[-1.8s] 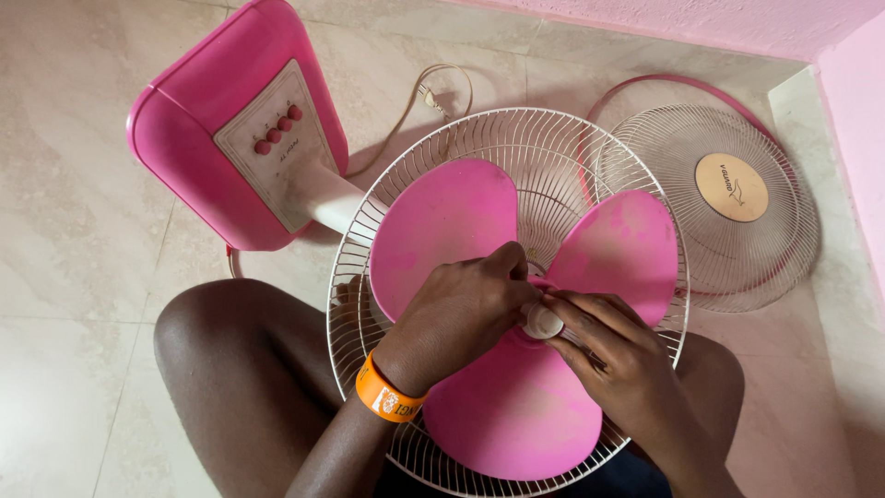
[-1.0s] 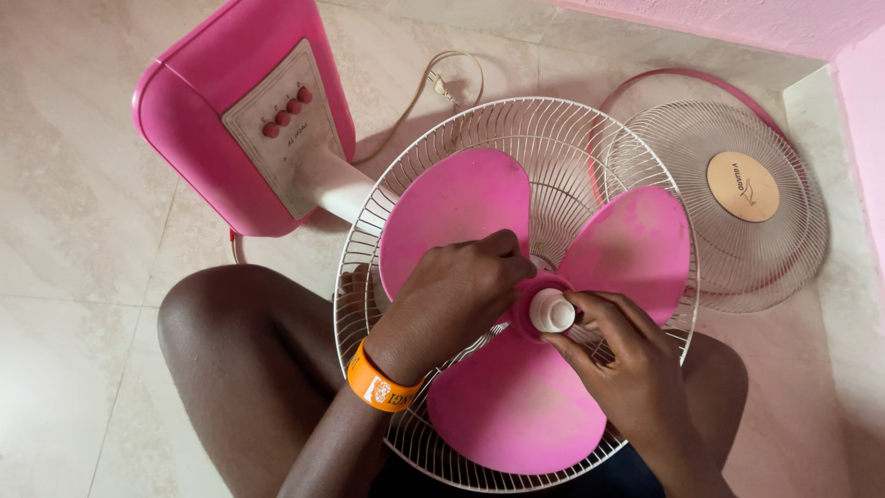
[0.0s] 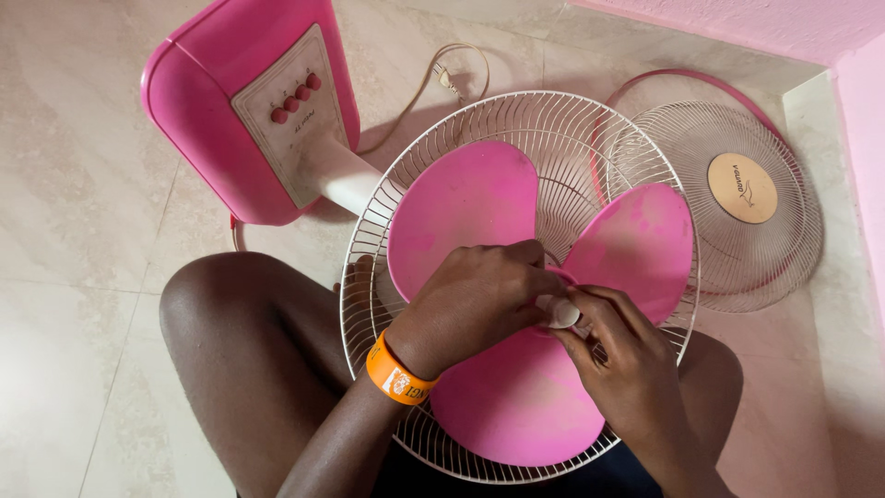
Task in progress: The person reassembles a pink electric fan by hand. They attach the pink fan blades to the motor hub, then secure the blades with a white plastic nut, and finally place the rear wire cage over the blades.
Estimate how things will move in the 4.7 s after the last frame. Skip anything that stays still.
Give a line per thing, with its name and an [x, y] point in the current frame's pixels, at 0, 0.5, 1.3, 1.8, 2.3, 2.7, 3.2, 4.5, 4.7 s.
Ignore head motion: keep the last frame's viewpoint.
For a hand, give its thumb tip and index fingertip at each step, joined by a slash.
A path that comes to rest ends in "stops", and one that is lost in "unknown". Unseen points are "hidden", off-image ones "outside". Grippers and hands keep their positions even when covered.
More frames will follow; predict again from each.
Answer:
white plastic nut: [561, 313] [560, 308] [553, 304] [551, 301] [550, 301] [550, 299] stops
left hand: [557, 318]/[558, 301] [552, 314]/[554, 288] [438, 190]/[418, 156] [432, 188]/[421, 159] [431, 188]/[420, 160] [431, 187]/[420, 161] [530, 274]/[520, 266] [551, 291]/[551, 284] [546, 293]/[553, 280]
right hand: [551, 331]/[569, 295] [552, 340]/[566, 286] [554, 328]/[558, 284] [558, 325]/[551, 288] [561, 323]/[544, 288] [545, 326]/[543, 291] [551, 318]/[564, 279] stops

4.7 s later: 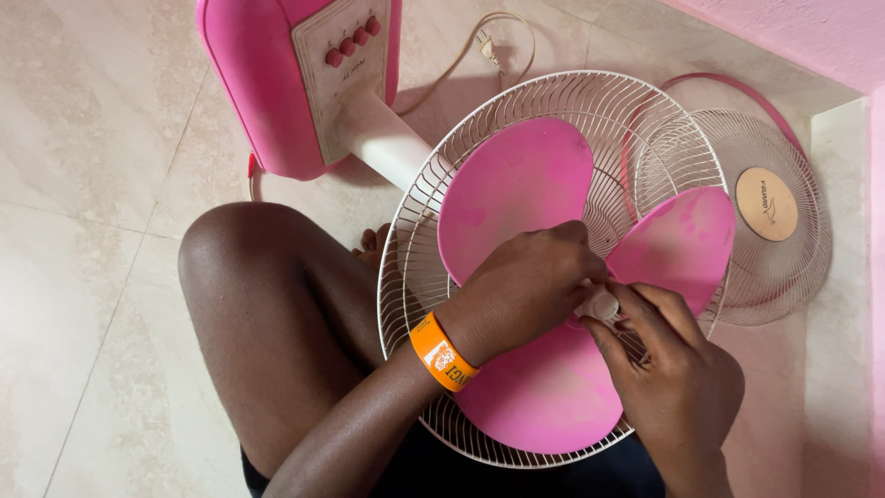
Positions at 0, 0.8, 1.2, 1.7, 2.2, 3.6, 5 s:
left hand: [591, 298]/[600, 286] [576, 275]/[573, 270] [575, 276]/[574, 268] [577, 279]/[577, 272] [578, 285]/[576, 275] [577, 290]/[575, 278] [576, 293]/[602, 272]
right hand: [584, 325]/[615, 285] [591, 326]/[605, 286] [593, 320]/[596, 280] [591, 333]/[587, 296] [584, 324]/[578, 297] [591, 319]/[579, 305] [590, 338]/[601, 295]

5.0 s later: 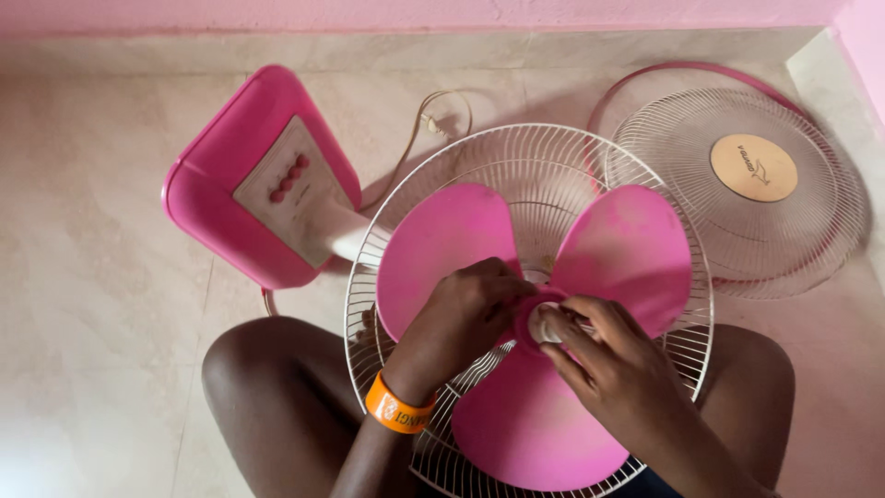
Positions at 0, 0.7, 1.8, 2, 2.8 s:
right hand: [548, 353]/[546, 311] [551, 354]/[558, 316] [530, 360]/[560, 317] [532, 357]/[556, 321] [539, 355]/[551, 315]

